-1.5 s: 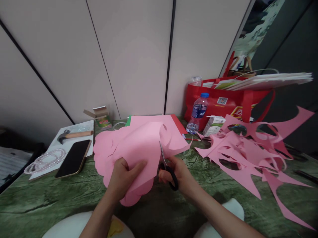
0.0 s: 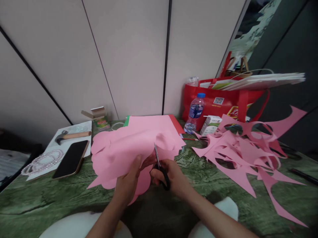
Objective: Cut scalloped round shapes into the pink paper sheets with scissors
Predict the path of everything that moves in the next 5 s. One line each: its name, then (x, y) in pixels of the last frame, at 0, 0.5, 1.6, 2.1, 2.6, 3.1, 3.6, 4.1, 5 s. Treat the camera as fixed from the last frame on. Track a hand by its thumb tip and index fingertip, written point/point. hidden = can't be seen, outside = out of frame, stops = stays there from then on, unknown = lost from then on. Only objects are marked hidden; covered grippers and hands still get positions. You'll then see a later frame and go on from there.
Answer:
left hand: (142, 156)/(151, 155) (140, 159)/(140, 158) (146, 166)/(146, 177) unknown
right hand: (148, 173)/(152, 170) (150, 176)/(154, 168) (152, 169)/(155, 166) (152, 172)/(158, 167) (153, 170)/(157, 170) (153, 170)/(157, 172) (151, 174)/(158, 169) (150, 173)/(157, 169) (150, 171)/(156, 171)

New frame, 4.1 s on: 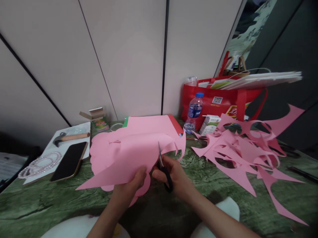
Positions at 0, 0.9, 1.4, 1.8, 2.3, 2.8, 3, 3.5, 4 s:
black-handled scissors: (163, 169) (162, 168) (161, 170) (158, 174) stops
pink paper sheet with pointed edges: (134, 157) (134, 154) (134, 156) (128, 162) (130, 159) (130, 160) (130, 159) (131, 156) (132, 155)
left hand: (144, 166)/(138, 181) (140, 164)/(133, 179) (146, 168)/(145, 187) (147, 164)/(146, 176) (148, 168)/(144, 166) (147, 167)/(146, 169) (145, 167)/(145, 167) (145, 166)/(143, 171) (144, 166)/(142, 175)
right hand: (150, 174)/(156, 170) (150, 173)/(155, 172) (149, 172)/(154, 175) (145, 179)/(151, 180) (146, 181)/(151, 174) (147, 182)/(152, 174) (147, 181)/(151, 176) stops

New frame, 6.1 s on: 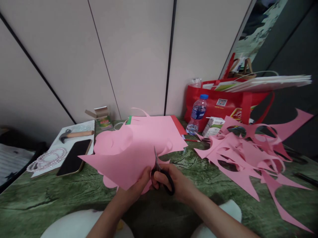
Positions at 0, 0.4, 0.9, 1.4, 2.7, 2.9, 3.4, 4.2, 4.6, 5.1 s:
pink paper sheet with pointed edges: (137, 152) (139, 151) (139, 150) (140, 149) (140, 147) (141, 147) stops
left hand: (146, 167)/(150, 172) (144, 166)/(140, 176) (145, 168)/(140, 176) (145, 166)/(140, 179) (145, 163)/(143, 174) (145, 164)/(143, 175) (147, 165)/(146, 174) (146, 165)/(144, 175) (145, 165)/(144, 176) (144, 163)/(142, 173)
right hand: (151, 173)/(155, 182) (150, 184)/(156, 177) (150, 182)/(153, 176) (149, 180)/(152, 176) (148, 187)/(151, 176) (149, 186)/(152, 178) (148, 188)/(152, 177) (149, 185)/(152, 177) (148, 182)/(153, 177) (149, 179)/(153, 178)

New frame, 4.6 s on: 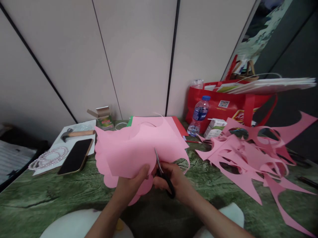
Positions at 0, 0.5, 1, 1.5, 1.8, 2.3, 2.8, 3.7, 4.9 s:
left hand: (147, 165)/(145, 176) (145, 163)/(143, 173) (149, 165)/(147, 164) (149, 166)/(145, 160) (149, 165)/(145, 160) (147, 165)/(145, 158) (147, 164)/(143, 170) (150, 165)/(149, 163) (151, 167)/(150, 160)

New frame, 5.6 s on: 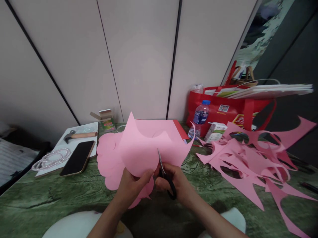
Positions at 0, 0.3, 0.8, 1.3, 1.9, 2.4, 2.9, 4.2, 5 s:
left hand: (152, 169)/(151, 164) (151, 169)/(151, 167) (150, 168)/(149, 168) (149, 167)/(145, 177) (149, 165)/(147, 179) (153, 169)/(151, 163) (152, 169)/(152, 164) (149, 167)/(145, 179) (147, 166)/(142, 180)

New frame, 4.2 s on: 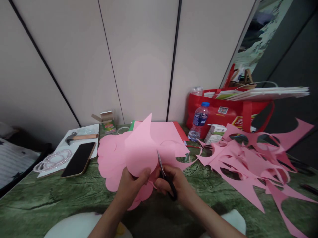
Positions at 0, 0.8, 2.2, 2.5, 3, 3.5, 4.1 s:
left hand: (150, 168)/(145, 180) (148, 166)/(143, 181) (154, 171)/(153, 168) (155, 171)/(154, 166) (154, 172)/(153, 167) (152, 169)/(152, 167) (151, 166)/(145, 186)
right hand: (153, 181)/(158, 182) (154, 180)/(160, 183) (155, 187)/(159, 179) (154, 186)/(161, 181) (153, 186)/(159, 181) (154, 184)/(159, 181) (152, 190)/(158, 182)

